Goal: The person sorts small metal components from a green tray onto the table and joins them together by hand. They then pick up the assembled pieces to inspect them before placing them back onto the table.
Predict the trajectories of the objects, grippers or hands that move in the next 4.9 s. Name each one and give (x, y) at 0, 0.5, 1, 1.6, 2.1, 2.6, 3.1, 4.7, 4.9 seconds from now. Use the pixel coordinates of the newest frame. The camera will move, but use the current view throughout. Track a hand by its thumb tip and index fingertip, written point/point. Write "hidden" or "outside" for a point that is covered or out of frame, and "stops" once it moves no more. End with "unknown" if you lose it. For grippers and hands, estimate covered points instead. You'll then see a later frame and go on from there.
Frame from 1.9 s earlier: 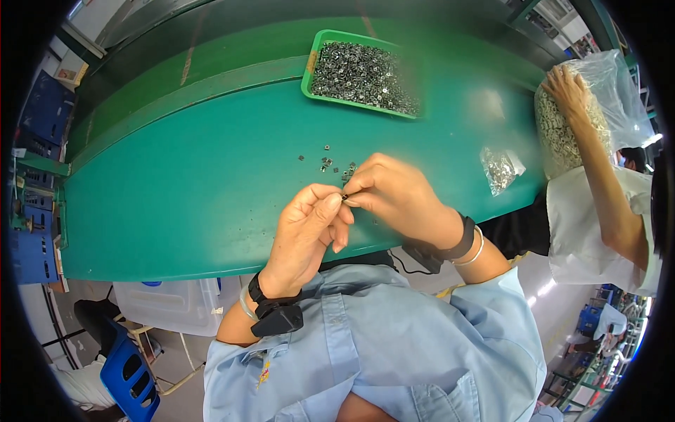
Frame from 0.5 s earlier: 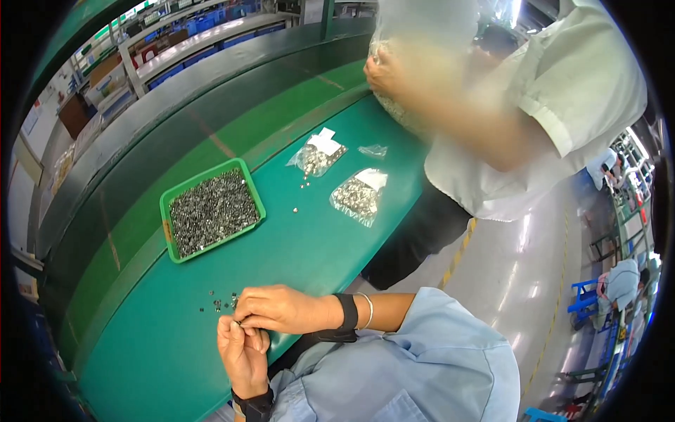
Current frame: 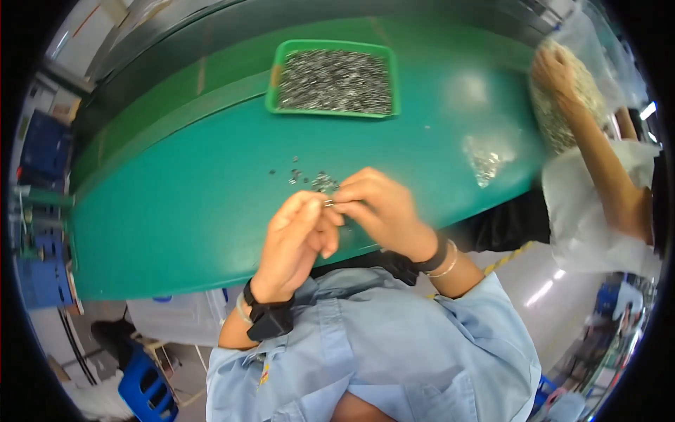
small dark metal component: (328, 203) (319, 213) (317, 217) (319, 215) hidden hidden hidden hidden hidden
small dark metal component: hidden hidden hidden hidden hidden (347, 193) (342, 196) (327, 210) (327, 216)
left hand: (306, 202)/(322, 204) (304, 211)/(315, 215) (300, 214)/(310, 216) (308, 214)/(319, 213) (303, 214)/(315, 208) (307, 221)/(318, 214) (325, 211)/(337, 203) (317, 208)/(326, 209) (316, 211)/(323, 216)
right hand: (336, 209)/(335, 202) (325, 216)/(325, 206) (321, 223)/(323, 212) (325, 218)/(326, 210) (357, 114)/(361, 107) (357, 192)/(352, 183) (352, 199)/(351, 188) (333, 216)/(331, 206) (332, 221)/(331, 211)

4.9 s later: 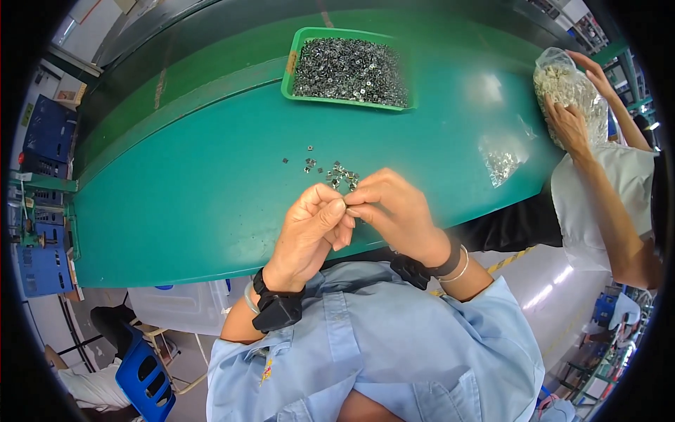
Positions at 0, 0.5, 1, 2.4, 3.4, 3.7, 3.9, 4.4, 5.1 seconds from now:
small dark metal component: hidden hidden hidden (371, 196) (356, 210) (353, 214) (355, 218) (359, 220) (356, 234)
left hand: (336, 199)/(342, 205) (338, 197)/(345, 203) (337, 200)/(346, 208) (350, 206)/(353, 203) (347, 215)/(358, 215) (342, 215)/(353, 216) (341, 218)/(350, 222) (348, 219)/(356, 226) (342, 226)/(348, 234)
right hand: (352, 211)/(352, 200) (358, 206)/(359, 199) (357, 212)/(359, 204) (378, 202)/(378, 191) (365, 220)/(364, 208) (359, 221)/(361, 212) (361, 226)/(363, 216) (369, 224)/(369, 217) (363, 236)/(365, 229)

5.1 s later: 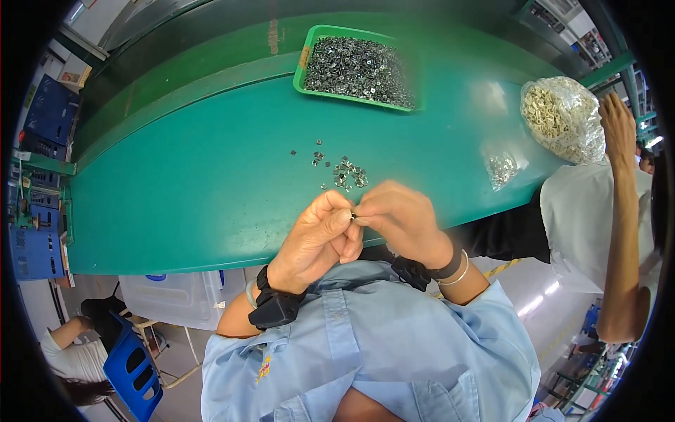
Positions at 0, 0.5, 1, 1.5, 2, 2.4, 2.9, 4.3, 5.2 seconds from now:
small dark metal component: (353, 216) (358, 212) (356, 206) (352, 202) (350, 208) (347, 208) (346, 203) (345, 192) (349, 199)
left hand: (341, 207)/(346, 215) (339, 201)/(351, 208) (342, 200)/(350, 208) (335, 196)/(341, 206) (335, 197)/(345, 209) (334, 197)/(348, 210) (333, 196)/(345, 205) (332, 186)/(344, 199) (338, 195)/(345, 201)
right hand: (359, 220)/(362, 212) (361, 216)/(366, 208) (361, 212)/(365, 204) (359, 208)/(359, 199) (359, 212)/(357, 203) (357, 213)/(356, 204) (354, 209)/(352, 200) (353, 199)/(355, 190) (355, 206)/(354, 193)

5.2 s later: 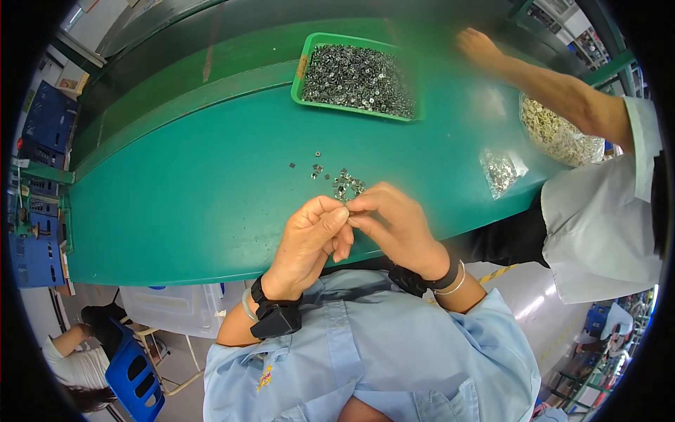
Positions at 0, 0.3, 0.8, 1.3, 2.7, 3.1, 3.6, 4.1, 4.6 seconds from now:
small dark metal component: hidden hidden hidden hidden hidden (347, 182) (334, 196) (337, 202) (343, 215)
left hand: (338, 209)/(345, 214) (329, 205)/(342, 216) (331, 205)/(350, 207) (320, 216)/(330, 191) (350, 187)/(353, 180) (339, 188)/(350, 186) (321, 195)/(342, 193) (328, 203)/(341, 204) (332, 211)/(340, 216)
right hand: (355, 219)/(354, 207) (352, 219)/(353, 208) (358, 207)/(358, 197) (379, 185)/(375, 171) (355, 189)/(352, 177) (353, 194)/(353, 178) (345, 200)/(346, 182) (348, 209)/(349, 198) (351, 223)/(351, 209)

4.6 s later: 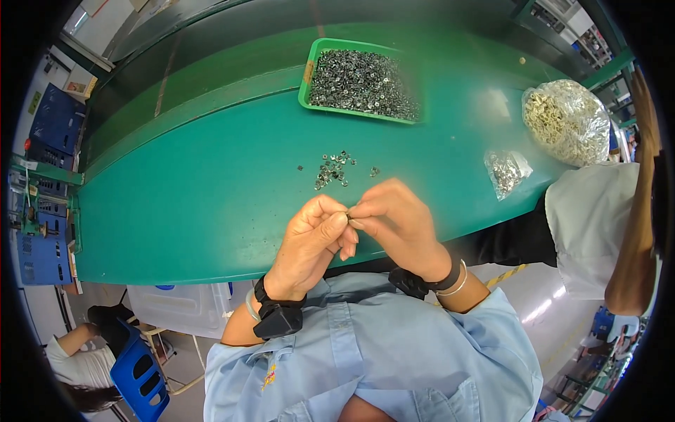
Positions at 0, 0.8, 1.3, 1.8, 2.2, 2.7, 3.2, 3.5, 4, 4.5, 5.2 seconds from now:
small dark metal component: (348, 216) (358, 215) (360, 213) (361, 214) (362, 214) hidden hidden hidden hidden hidden hidden
small dark metal component: (377, 171) (377, 171) (377, 171) (377, 171) (377, 171) (377, 171) (381, 173) (383, 183) (362, 213) (359, 215) (364, 229)
left hand: (336, 212)/(345, 218) (341, 208)/(352, 216) (345, 205)/(352, 216) (348, 208)/(356, 218) (348, 208)/(357, 216) (326, 206)/(338, 203) (334, 210)/(345, 209) (348, 208)/(359, 207) (350, 208)/(363, 211) (349, 211)/(359, 218) (350, 222)/(356, 227)
right hand: (356, 224)/(356, 211) (364, 221)/(368, 213) (362, 220)/(366, 212) (364, 220)/(369, 213) (362, 219)/(369, 213) (394, 112)/(395, 103) (391, 179)/(394, 171) (391, 190)/(395, 181) (370, 218)/(370, 207) (366, 218)/(365, 208) (368, 232)/(367, 219)

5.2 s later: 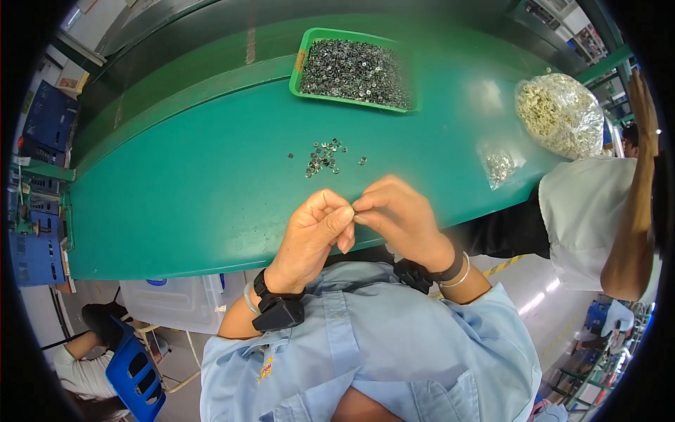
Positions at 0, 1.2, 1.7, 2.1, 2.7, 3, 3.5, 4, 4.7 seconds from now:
small dark metal component: (364, 158) (364, 158) (364, 158) (362, 157) (356, 185) (361, 188) (357, 198) (360, 209) (378, 190)
left hand: (341, 208)/(346, 213) (344, 203)/(350, 212) (331, 194)/(343, 195) (318, 198)/(331, 198) (345, 187)/(358, 187) (350, 191)/(360, 190) (346, 198)/(353, 200) (345, 207)/(346, 214) (355, 186)/(360, 195)
right hand: (358, 218)/(358, 205) (358, 218)/(366, 212) (386, 116)/(384, 108) (375, 158)/(368, 149) (361, 192)/(362, 180) (362, 197)/(366, 183) (358, 205)/(362, 192) (361, 217)/(361, 209) (374, 202)/(379, 193)

